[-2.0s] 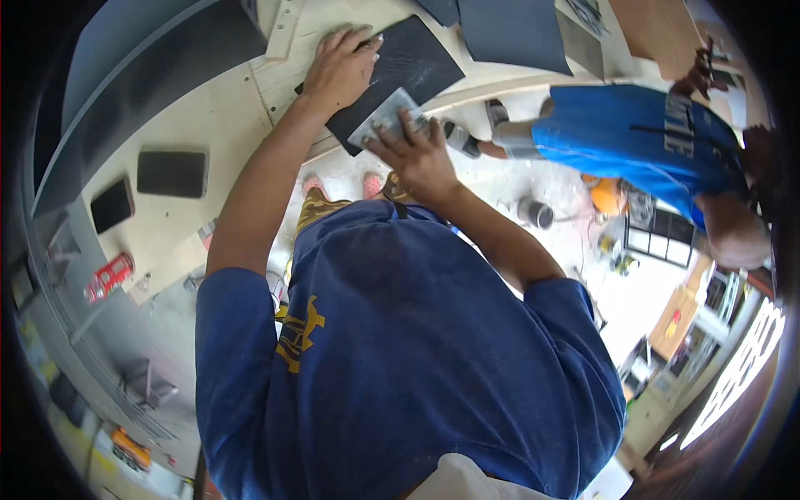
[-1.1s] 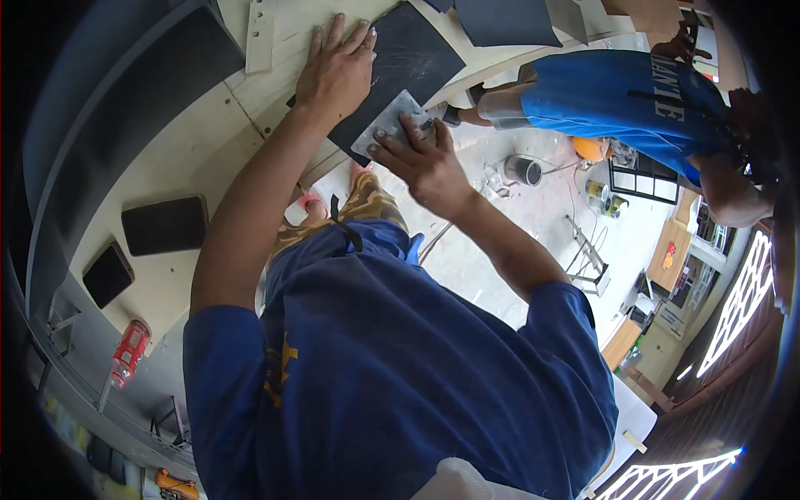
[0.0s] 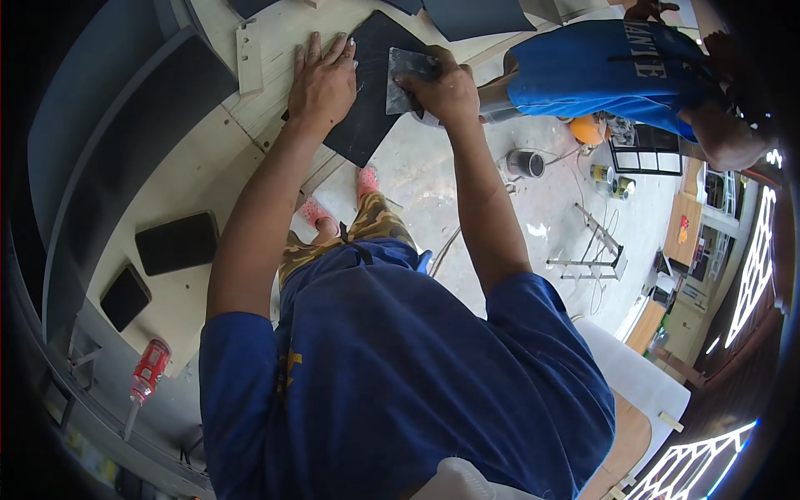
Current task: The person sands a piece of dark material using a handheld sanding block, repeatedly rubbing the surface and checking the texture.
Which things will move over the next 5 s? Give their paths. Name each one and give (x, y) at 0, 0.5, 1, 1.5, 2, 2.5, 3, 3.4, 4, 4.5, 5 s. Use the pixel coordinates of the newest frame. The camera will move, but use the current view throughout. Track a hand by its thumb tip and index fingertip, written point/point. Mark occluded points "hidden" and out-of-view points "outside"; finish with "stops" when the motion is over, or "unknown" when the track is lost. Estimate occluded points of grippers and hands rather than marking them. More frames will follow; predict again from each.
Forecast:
stained metal scraper blade: (412, 81) (389, 129) (397, 74) (410, 41) (411, 42) (413, 106) (422, 118) outside (602, 39) (591, 90) (581, 136)
black rectangular sandpaper pad: (366, 87) (365, 86) (371, 104) (374, 101) (374, 100) (368, 99) (374, 98) (368, 97) (424, 102) stops
left hand: (351, 65)/(348, 43) (350, 62)/(345, 41) (347, 91)/(338, 64) (356, 96)/(346, 62) (358, 95)/(347, 62) (355, 97)/(344, 64) (353, 98)/(343, 65) (348, 70)/(336, 41) (574, 26)/(567, 14) (585, 55)/(591, 37) (578, 127)/(577, 118)
right hand: (401, 81)/(431, 56) (393, 103)/(417, 89) (403, 75)/(428, 50) (397, 48)/(409, 52) (397, 58)/(408, 54) (403, 106)/(413, 95) (406, 114)/(416, 90) outside (603, 44)/(608, 25) (615, 108)/(600, 93) (585, 146)/(586, 139)

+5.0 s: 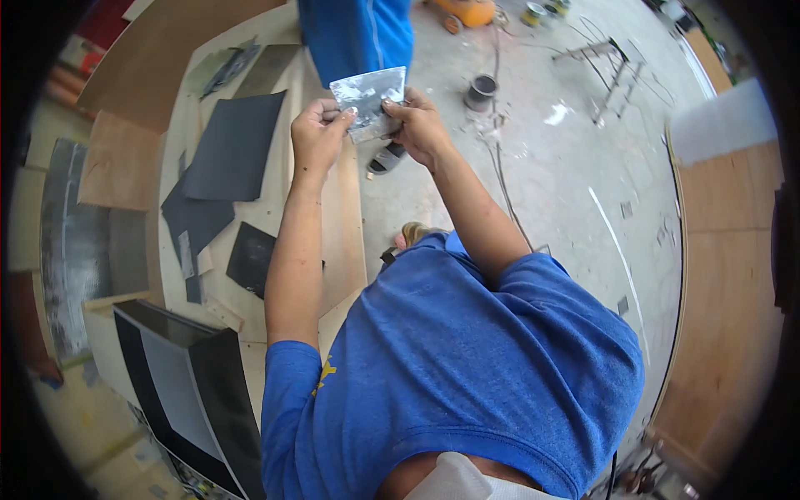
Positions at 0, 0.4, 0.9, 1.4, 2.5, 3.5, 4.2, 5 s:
stained metal scraper blade: (370, 104) (415, 117) (432, 138) (424, 145) (430, 157) (321, 216) (260, 230) (261, 164)
black rectangular sandpaper pad: (259, 261) (259, 261) (259, 261) (259, 261) (259, 261) (263, 274) (268, 278) (219, 284)
left hand: (353, 111)/(346, 107) (403, 126)/(397, 111) (419, 172)/(433, 105) (410, 182)/(425, 109) (417, 192)/(423, 119) (333, 276)/(287, 262) (325, 281)/(300, 269) (228, 314)/(225, 309)
right hand: (384, 101)/(382, 92) (428, 113)/(424, 99) (445, 132)/(437, 119) (439, 137)/(432, 123) (440, 149)/(430, 136) (318, 218)/(314, 189) (256, 225)/(246, 217) (263, 168)/(258, 145)

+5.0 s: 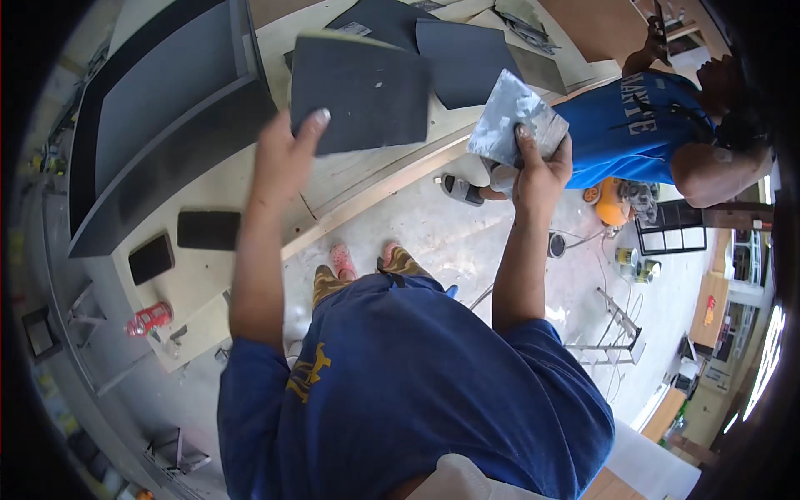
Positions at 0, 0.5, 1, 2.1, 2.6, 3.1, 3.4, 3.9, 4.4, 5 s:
stained metal scraper blade: (518, 121) (411, 138) (379, 85) (387, 90) (397, 145) (359, 96) (415, 152) (391, 100) (360, 78) (384, 148)
black rectangular sandpaper pad: (360, 95) (365, 134) stops
left hand: (329, 119)/(323, 110) (354, 138)/(333, 112) (370, 145)/(350, 121) (369, 152)/(348, 127) (376, 164)/(335, 120) (375, 168)/(332, 121) (372, 176)/(329, 125) (374, 177)/(330, 124) (374, 172)/(331, 121) (368, 172)/(327, 123)
right hand: (518, 126)/(534, 115) (417, 137)/(423, 111) (380, 79)/(385, 61) (388, 86)/(387, 65) (404, 155)/(413, 143) (362, 105)/(368, 102) (408, 158)/(410, 151) (377, 112)/(380, 106) (354, 86)/(365, 85) (382, 154)/(386, 152)

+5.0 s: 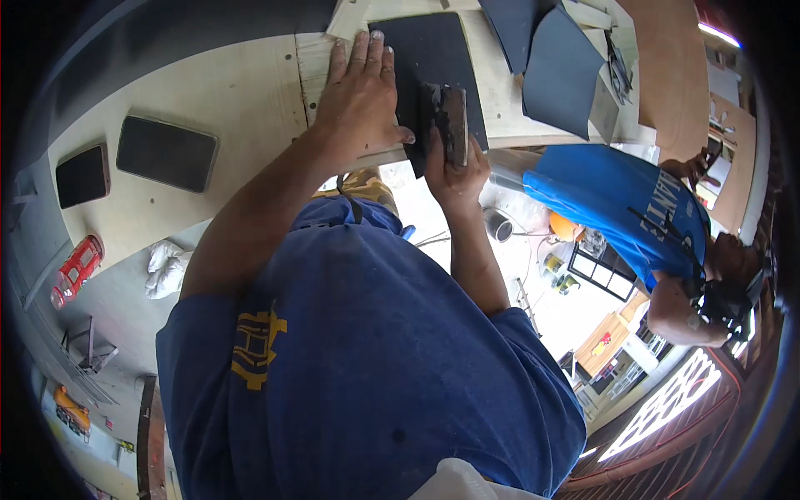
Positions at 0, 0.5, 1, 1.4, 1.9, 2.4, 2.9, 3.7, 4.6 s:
stained metal scraper blade: (444, 122) (472, 128) (475, 77) (448, 29) (446, 47) (502, 89) (517, 93) (451, 132) (443, 67)
black rectangular sandpaper pad: (426, 87) (425, 90) (427, 93) (427, 91) (425, 91) (450, 125) (450, 125) (430, 89) (435, 91)
left hand: (403, 130)/(384, 46) (405, 132)/(383, 48) (402, 127)/(383, 47) (406, 127)/(387, 44) (407, 127)/(387, 46) (449, 74)/(461, 45) (474, 116)/(459, 116) (401, 110)/(379, 41) (404, 125)/(380, 49)
right hand: (437, 128)/(443, 129) (455, 133)/(467, 117) (462, 92)/(469, 86) (440, 44)/(450, 44) (442, 64)/(450, 60) (515, 92)/(505, 79) (499, 122)/(501, 113) (447, 155)/(453, 153) (437, 90)/(444, 92)

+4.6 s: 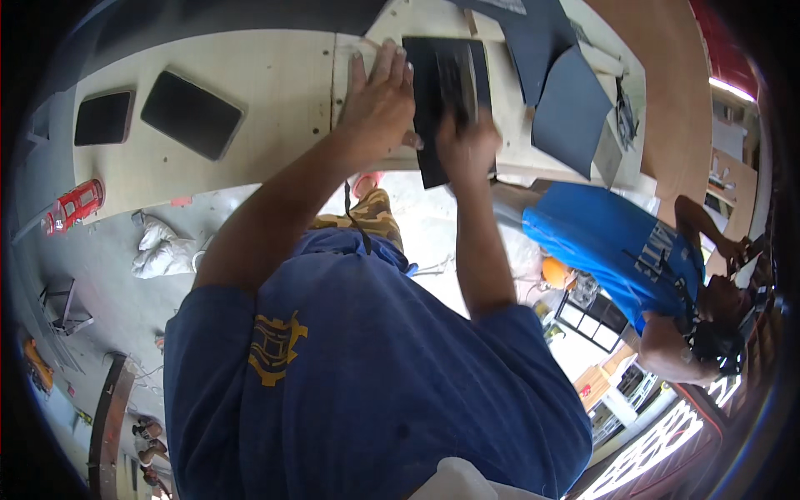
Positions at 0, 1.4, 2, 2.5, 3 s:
stained metal scraper blade: (458, 87) (480, 158) (533, 95) (538, 168) (510, 92)
black rectangular sandpaper pad: (448, 109) (439, 106) (450, 109) (429, 106) (445, 94)
left hand: (415, 139)/(402, 64) (408, 139)/(393, 64) (406, 85)/(418, 66) (367, 126)/(369, 122) (443, 154)/(446, 141)
right hand: (450, 108)/(456, 111) (465, 164)/(473, 153) (527, 110)/(525, 106) (528, 178)/(527, 177) (493, 102)/(483, 115)

